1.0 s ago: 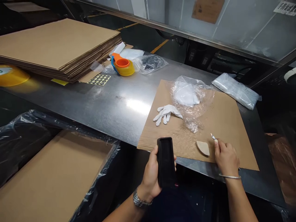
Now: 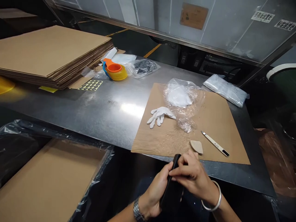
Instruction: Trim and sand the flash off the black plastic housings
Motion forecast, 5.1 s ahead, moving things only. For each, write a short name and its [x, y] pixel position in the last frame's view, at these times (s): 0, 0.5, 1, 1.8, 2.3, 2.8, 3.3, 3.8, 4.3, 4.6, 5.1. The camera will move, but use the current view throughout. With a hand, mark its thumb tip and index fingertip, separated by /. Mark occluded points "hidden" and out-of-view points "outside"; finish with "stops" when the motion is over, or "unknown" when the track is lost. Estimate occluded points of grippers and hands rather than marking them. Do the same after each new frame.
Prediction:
black plastic housing: [171, 185] [170, 181] [172, 177] [177, 144] [176, 138] [175, 137] [175, 137] [175, 137] [175, 137] [176, 142] [173, 161]
small clear plastic bag: hidden hidden hidden hidden [181, 101] [189, 102] [194, 104] [190, 114] [174, 126] [163, 127] [173, 136]
left hand: [175, 162]/[185, 175] [169, 158]/[180, 170] [171, 153]/[179, 159] [173, 130]/[172, 126] [170, 127]/[171, 121] [188, 105]/[193, 99] [193, 93]/[194, 98] [193, 105]/[189, 112] [170, 120]/[175, 120] [159, 126]/[164, 125] [167, 139]/[170, 140]
right hand: [172, 175]/[169, 174] [181, 167]/[179, 152] [180, 152]/[180, 164] [185, 105]/[184, 109] [180, 100]/[180, 98] [189, 97]/[188, 96] [204, 94]/[194, 101] [188, 109]/[195, 114] [177, 126]/[179, 127] [178, 143]/[179, 148] [179, 157]/[177, 166]

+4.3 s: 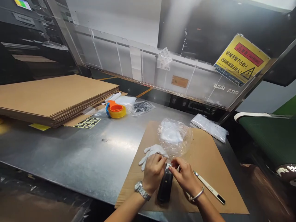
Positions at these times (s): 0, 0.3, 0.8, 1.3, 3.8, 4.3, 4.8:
black plastic housing: [166, 185] [168, 189] [164, 219] [166, 197] hidden hidden hidden
black plastic housing: hidden hidden hidden hidden outside [294, 134] [250, 166]
small clear plastic bag: [167, 168] [156, 170] [165, 180] [170, 188] hidden hidden hidden
left hand: [163, 162]/[168, 162] [152, 169]/[157, 167] [159, 185]/[162, 185] [168, 204]/[172, 201] unknown
right hand: [170, 169]/[172, 168] [171, 189]/[172, 197] [172, 211]/outside [178, 202]/[176, 192] outside outside [194, 194]/[191, 181]

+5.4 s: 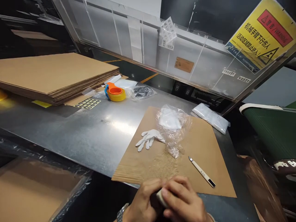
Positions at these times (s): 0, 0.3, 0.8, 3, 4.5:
black plastic housing: [156, 202] [161, 205] [157, 187] hidden [163, 214]
beige wedge-shaped sanding block: [162, 197] [168, 200] [178, 208] [187, 172] [187, 172]
left hand: [164, 199]/[172, 198] [165, 219]/[178, 208] [161, 178]/[165, 175] unknown
right hand: [170, 215]/[162, 193] [172, 220]/[168, 198] [180, 216]/[179, 198] [180, 185]/[178, 171] [180, 188]/[177, 186]

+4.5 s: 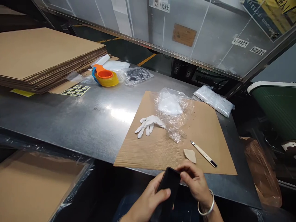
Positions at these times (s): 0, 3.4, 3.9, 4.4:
black plastic housing: [167, 194] [126, 176] [126, 177] [133, 174]
cream-handled trimming knife: [204, 154] hidden hidden [154, 219]
left hand: [171, 188]/[176, 183] [110, 175]/[117, 155] [110, 178]/[115, 158] [118, 170]/[134, 156]

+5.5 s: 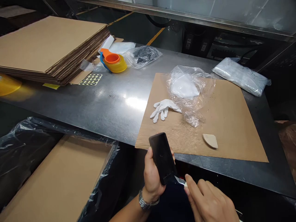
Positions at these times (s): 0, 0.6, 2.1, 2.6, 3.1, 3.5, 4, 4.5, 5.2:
black plastic housing: [163, 158] [164, 159] hidden [178, 162] [184, 172] [187, 184] [187, 186] [190, 186] [188, 172]
cream-handled trimming knife: [206, 198] [207, 198] [195, 207] [231, 142] stops
right hand: [190, 189]/[187, 176] [191, 190]/[188, 177] [183, 184]/[182, 208] [226, 136]/[225, 133] [174, 190]/[173, 177] [187, 170]/[183, 167] [203, 161]/[196, 151] [200, 159]/[201, 177] [203, 180]/[200, 157]

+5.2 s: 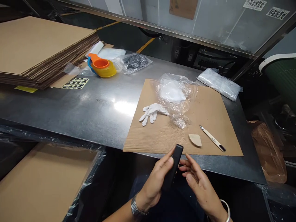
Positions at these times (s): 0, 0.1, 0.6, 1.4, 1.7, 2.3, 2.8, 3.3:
black plastic housing: [173, 168] [181, 167] [190, 173] [188, 170] [185, 170] [190, 174] [190, 176] [190, 177]
left hand: [175, 158]/[180, 154] [185, 174]/[182, 151] [180, 175]/[183, 168] [184, 189]/[184, 169] [175, 174]/[181, 169] [180, 185]/[184, 175] [181, 187]/[188, 177] [181, 186]/[187, 179]
right hand: [186, 174]/[184, 154] [185, 171]/[187, 151] [198, 159]/[189, 156] [200, 157]/[194, 152] [202, 156]/[195, 152] [197, 159]/[197, 152] [198, 163]/[198, 155] [197, 165]/[199, 156]

